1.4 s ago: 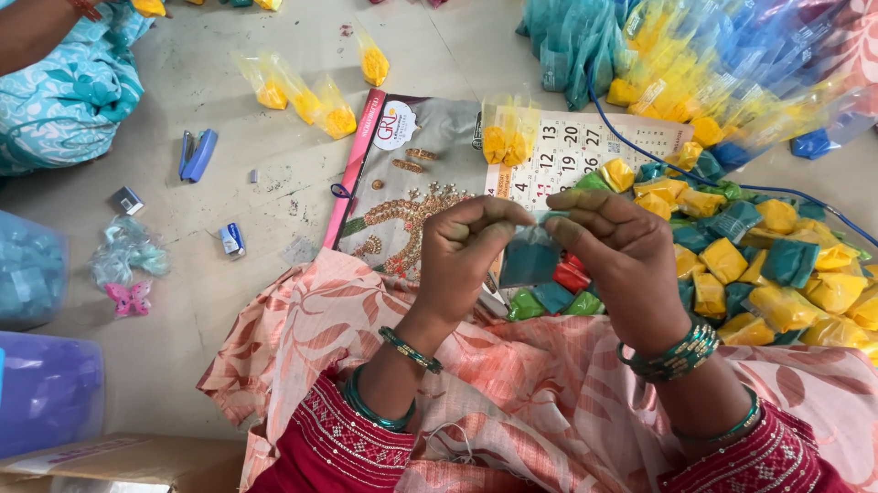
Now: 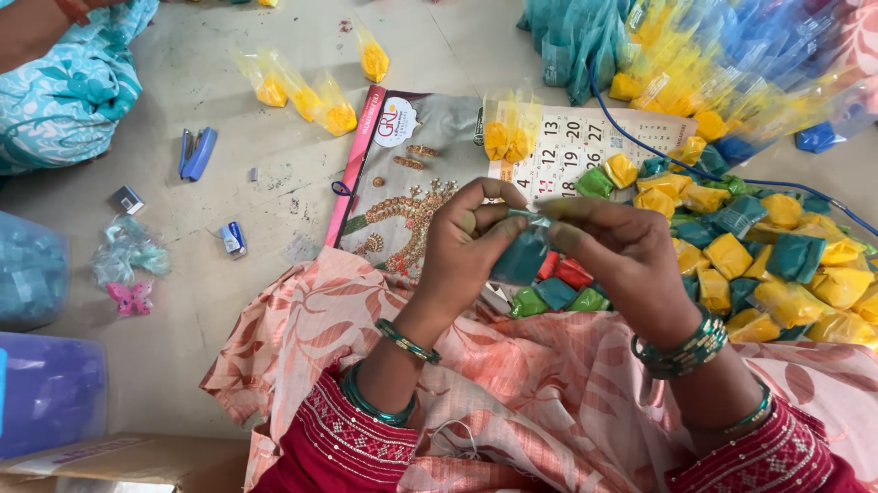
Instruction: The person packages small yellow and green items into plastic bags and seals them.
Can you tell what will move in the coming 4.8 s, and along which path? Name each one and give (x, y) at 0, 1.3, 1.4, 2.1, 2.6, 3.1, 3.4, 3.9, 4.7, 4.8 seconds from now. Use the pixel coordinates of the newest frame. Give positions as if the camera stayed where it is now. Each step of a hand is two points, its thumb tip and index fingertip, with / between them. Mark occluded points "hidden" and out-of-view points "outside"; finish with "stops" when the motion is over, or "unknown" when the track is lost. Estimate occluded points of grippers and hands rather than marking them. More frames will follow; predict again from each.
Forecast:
small teal plastic packet: (523, 253) (520, 213) (522, 227) (527, 218) (527, 213) (526, 220) (521, 219) (524, 223) (542, 257) (546, 255)
left hand: (523, 223)/(522, 204) (458, 197)/(459, 185) (458, 198)/(459, 187) (459, 201)/(463, 192) (464, 198)/(470, 191) (467, 199)/(472, 191) (468, 200)/(473, 192) (468, 201)/(474, 196) (529, 257)/(534, 218) (541, 247)/(548, 230)
right hand: (554, 234)/(541, 215) (530, 216)/(531, 213) (531, 214)/(534, 212) (537, 213)/(542, 212) (541, 213)/(543, 220) (543, 209)/(545, 214) (538, 211)/(540, 210) (540, 214)/(542, 216) (558, 238)/(568, 234) (563, 238)/(569, 233)

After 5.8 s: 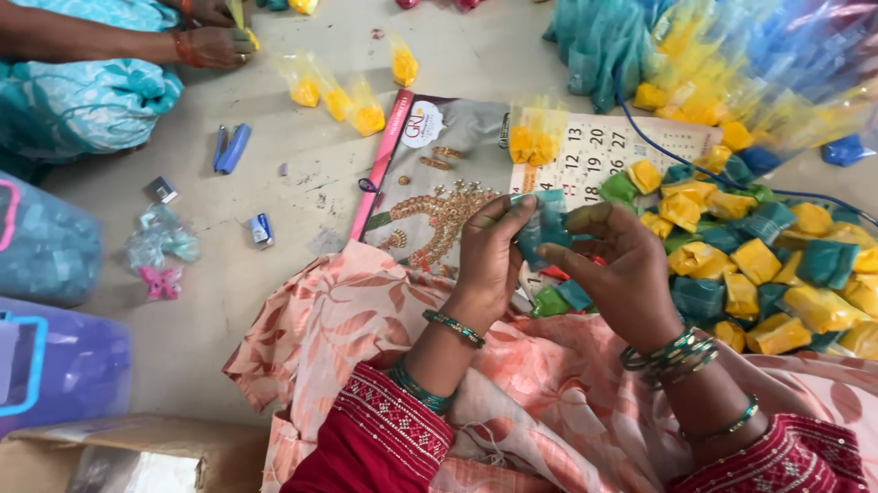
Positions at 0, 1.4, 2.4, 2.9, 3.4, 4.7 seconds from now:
small teal plastic packet: (543, 227) (545, 245) (554, 236) (554, 241) (549, 229) (526, 225)
left hand: (527, 199)/(537, 199) (539, 210)/(550, 214) (548, 213)/(557, 214) (535, 209)/(545, 219) (544, 209)/(543, 208) (491, 192)/(494, 185)
right hand: (554, 251)/(571, 225) (580, 219)/(572, 208) (577, 213)/(574, 202) (577, 228)/(564, 213) (565, 221)/(562, 207) (542, 225)/(545, 224)

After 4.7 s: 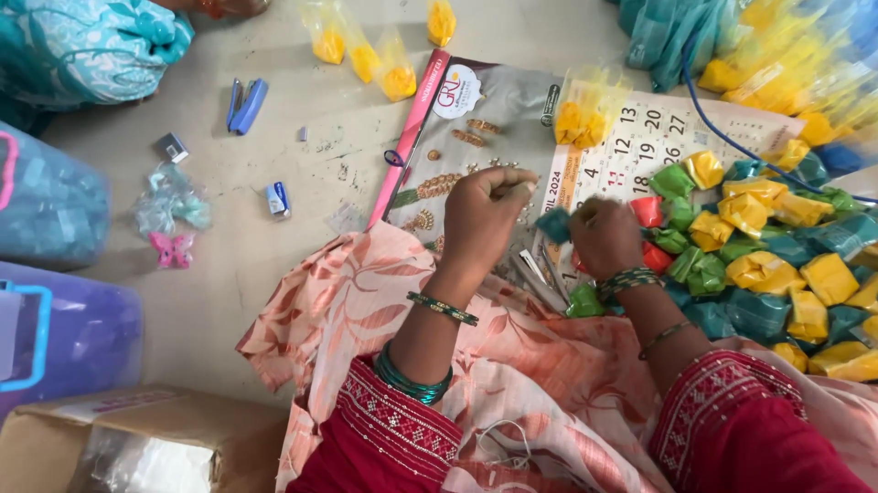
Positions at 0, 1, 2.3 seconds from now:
small teal plastic packet: (554, 225) (557, 241) (609, 247)
left hand: (527, 191)/(530, 184) (535, 203)/(543, 193) (609, 224)/(610, 231)
right hand: (571, 225)/(575, 225) (579, 226)/(581, 230) (635, 237)/(630, 224)

